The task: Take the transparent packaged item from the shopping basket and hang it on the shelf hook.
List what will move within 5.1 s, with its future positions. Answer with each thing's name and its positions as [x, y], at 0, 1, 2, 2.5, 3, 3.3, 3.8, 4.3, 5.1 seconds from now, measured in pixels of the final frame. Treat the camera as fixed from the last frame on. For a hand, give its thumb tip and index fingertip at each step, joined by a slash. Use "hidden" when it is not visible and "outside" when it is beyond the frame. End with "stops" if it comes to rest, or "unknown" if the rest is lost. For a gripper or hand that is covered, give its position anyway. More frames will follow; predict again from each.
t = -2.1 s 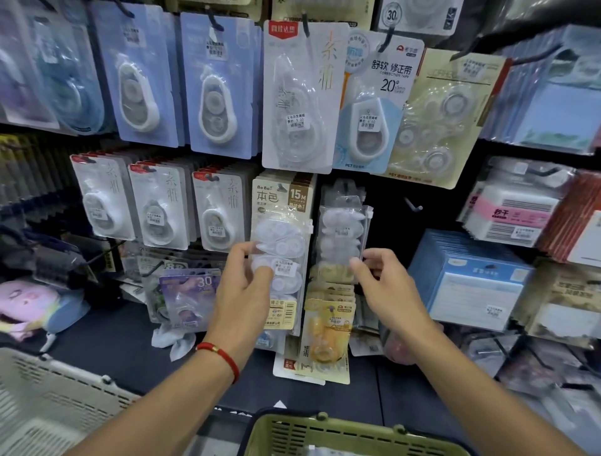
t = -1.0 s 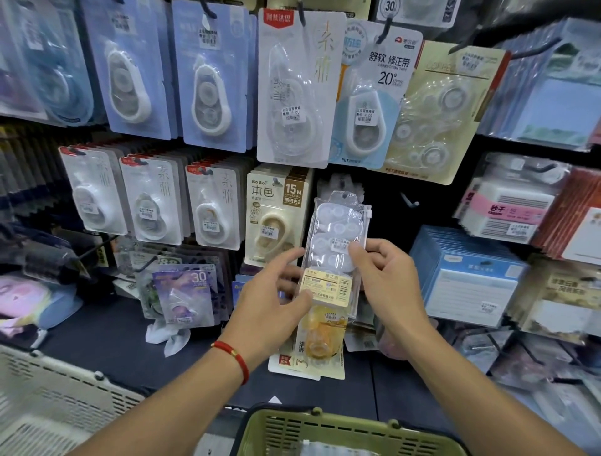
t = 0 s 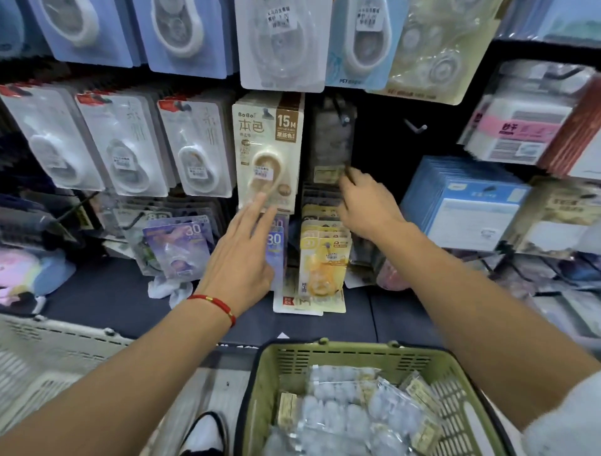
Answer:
clear correction tape pack: hidden hidden hidden [358, 382] [354, 383] [374, 326] [360, 227] [356, 182] [347, 143]
clear correction tape pack: hidden [336, 443] [322, 435] [323, 424] [304, 399] [330, 364] [314, 249] [272, 219] [297, 212]
left hand: [262, 259]/[272, 206] outside [282, 392]/[294, 409] [310, 420]/[294, 393] [301, 368]/[289, 365] [333, 340]/[309, 341] [312, 200]/[315, 223] [259, 172]/[252, 191] [293, 176]/[262, 186]
right hand: [342, 202]/[342, 179] [362, 446]/[361, 423] [350, 433]/[351, 406] [364, 395]/[361, 386] [356, 368]/[354, 367] [371, 312]/[369, 298] [366, 209]/[366, 197] [360, 165]/[369, 157] [306, 206]/[301, 198]

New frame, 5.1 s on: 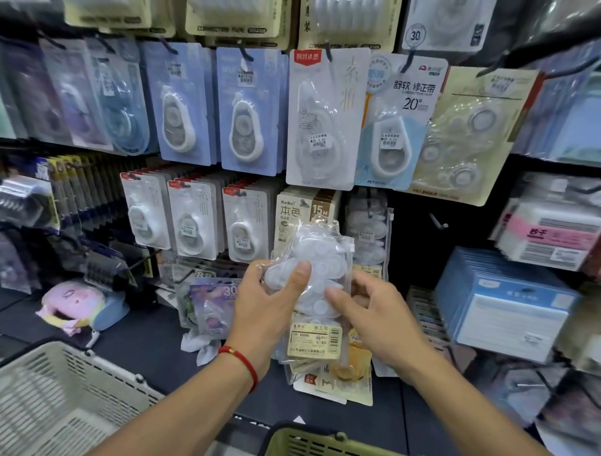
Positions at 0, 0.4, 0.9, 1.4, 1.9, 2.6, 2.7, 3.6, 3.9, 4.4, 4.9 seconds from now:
clear correction tape pack: [317, 291] [366, 270] [367, 241] hidden hidden hidden hidden hidden hidden hidden hidden
clear correction tape pack: hidden [296, 269] [295, 270] [350, 275] [360, 269] [376, 223] hidden hidden hidden hidden hidden
clear correction tape pack: hidden [293, 336] [295, 337] [299, 313] [292, 302] [344, 272] [352, 267] [365, 227] [365, 219] [360, 237] [360, 237]
left hand: [314, 263]/[291, 263] [295, 265]/[276, 261] [291, 261]/[275, 259] [310, 271]/[293, 266] [290, 275]/[285, 263] [321, 296]/[312, 263] [327, 303]/[322, 267] [307, 309]/[315, 251] [300, 310]/[311, 250] [315, 388]/[340, 362] outside
right hand: [327, 286]/[324, 278] [373, 257]/[372, 265] [369, 264]/[379, 252] [357, 263]/[360, 282] [373, 254]/[375, 276] [362, 262]/[358, 275] [372, 255]/[366, 271] [350, 277]/[353, 242] [357, 270]/[353, 229] [388, 339]/[378, 339] outside

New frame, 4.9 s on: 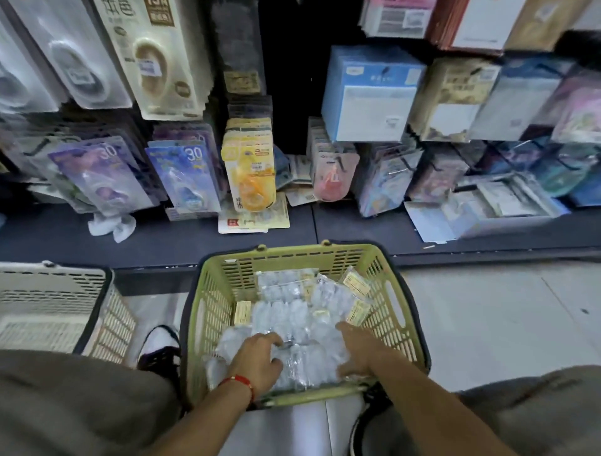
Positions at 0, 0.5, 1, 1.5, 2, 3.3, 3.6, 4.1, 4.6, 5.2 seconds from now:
clear correction tape pack: hidden hidden hidden hidden hidden [214, 90] [222, 52] [218, 54] [203, 8] hidden
clear correction tape pack: hidden hidden hidden hidden hidden [173, 116] [138, 100] [123, 91] [164, 100] [224, 60]
clear correction tape pack: hidden hidden hidden [302, 311] [249, 332] hidden hidden hidden hidden [137, 87]
clear correction tape pack: hidden [288, 323] [243, 329] [267, 319] hidden hidden hidden hidden hidden hidden
left hand: [274, 359]/[282, 344] [283, 327]/[280, 316] [239, 327]/[228, 313] [265, 301]/[250, 304] [256, 326]/[231, 316] [192, 103]/[168, 72] [130, 72]/[81, 50] [111, 58]/[56, 35] [170, 80]/[125, 60] [128, 70]/[83, 41]
right hand: [340, 373]/[340, 328] [295, 329]/[295, 326] [336, 368]/[328, 340] [292, 311]/[291, 302] [326, 367]/[322, 341] [218, 96]/[226, 100] [239, 51]/[240, 58] [233, 46]/[236, 60] [182, 105]/[187, 107] [241, 53]/[243, 64]

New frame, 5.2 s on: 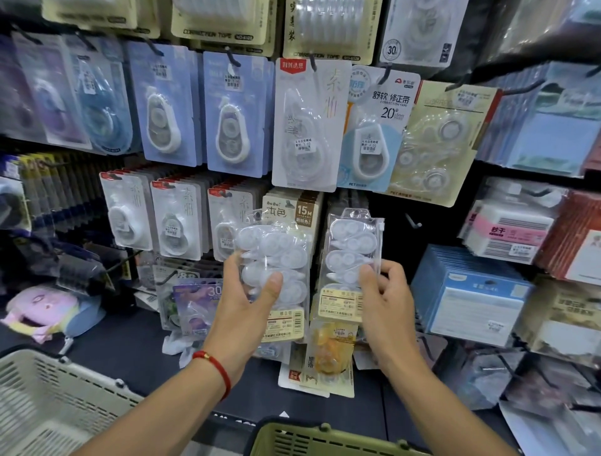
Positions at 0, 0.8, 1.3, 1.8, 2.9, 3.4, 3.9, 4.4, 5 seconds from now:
clear correction tape pack: [348, 263] [345, 239] hidden hidden hidden hidden hidden hidden hidden
clear correction tape pack: [280, 280] [280, 281] [343, 271] [346, 269] hidden hidden hidden hidden hidden
clear correction tape pack: hidden hidden [278, 276] [274, 274] [347, 270] [343, 238] [342, 230] [349, 272] [349, 272]
left hand: [279, 270]/[254, 243] [282, 271]/[252, 244] [288, 280]/[263, 248] [277, 284]/[263, 252] [320, 310]/[316, 270] [290, 305]/[298, 253] [284, 313]/[298, 264] outside/[297, 448] outside
right hand: [365, 262]/[364, 269] [346, 279]/[351, 271] [352, 270]/[356, 286] [353, 267]/[355, 269] [356, 259]/[357, 288] [328, 288]/[329, 255] [344, 279]/[338, 247] outside outside

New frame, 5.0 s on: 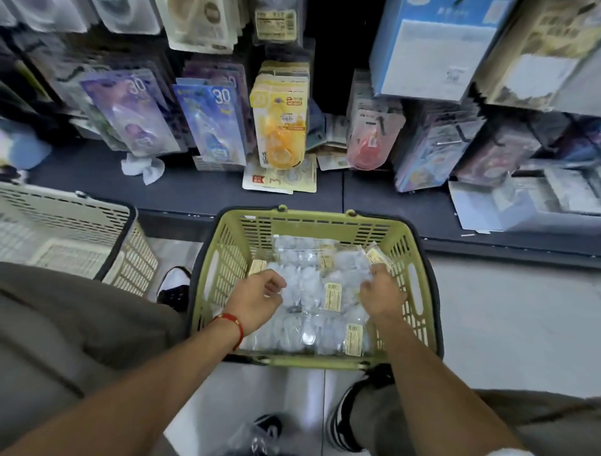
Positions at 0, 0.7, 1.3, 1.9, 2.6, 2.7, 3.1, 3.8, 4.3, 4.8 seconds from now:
clear correction tape pack: hidden hidden hidden hidden hidden hidden [324, 236] [261, 38] outside outside
clear correction tape pack: hidden hidden hidden [315, 273] [263, 302] [263, 299] [258, 255] outside outside outside
clear correction tape pack: hidden hidden [260, 281] [251, 296] hidden hidden hidden hidden hidden hidden
left hand: [271, 298]/[282, 290] [221, 279]/[223, 261] [258, 284]/[240, 267] [236, 273]/[232, 273] [268, 299]/[245, 281] [266, 296]/[247, 274] [259, 239]/[249, 227] outside outside outside
right hand: [368, 282]/[370, 272] [315, 281]/[308, 267] [300, 276]/[300, 286] [334, 282]/[337, 278] [322, 333]/[318, 314] [322, 334]/[321, 317] [322, 217]/[315, 216] outside/[284, 20] outside outside

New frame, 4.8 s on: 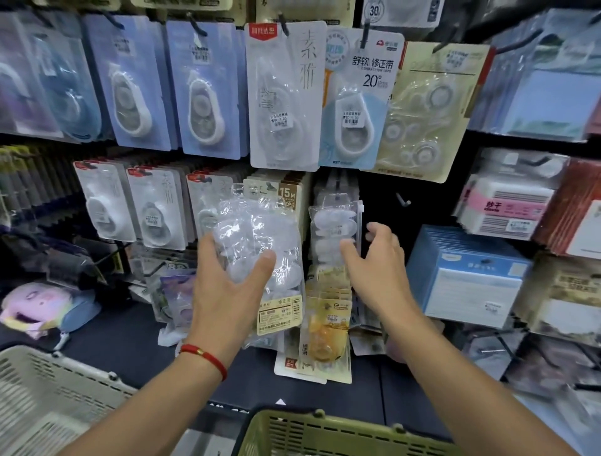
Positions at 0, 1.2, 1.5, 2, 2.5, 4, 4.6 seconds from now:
clear correction tape pack: [274, 268] [328, 229] [328, 229] hidden hidden hidden hidden
clear correction tape pack: hidden [257, 271] [276, 275] [328, 251] [332, 237] hidden hidden
clear correction tape pack: hidden hidden hidden [255, 259] [256, 253] [330, 222] [332, 229]
left hand: [273, 252]/[243, 231] [263, 236]/[242, 230] [290, 247]/[259, 239] [255, 252]/[245, 242] [254, 262]/[244, 238] [282, 288]/[285, 232] [277, 418]/[297, 402]
right hand: [344, 238]/[362, 226] [343, 239]/[358, 225] [282, 278]/[294, 279] [334, 245]/[336, 254] [340, 252]/[354, 238] [328, 275]/[321, 238] [396, 396]/[391, 397]

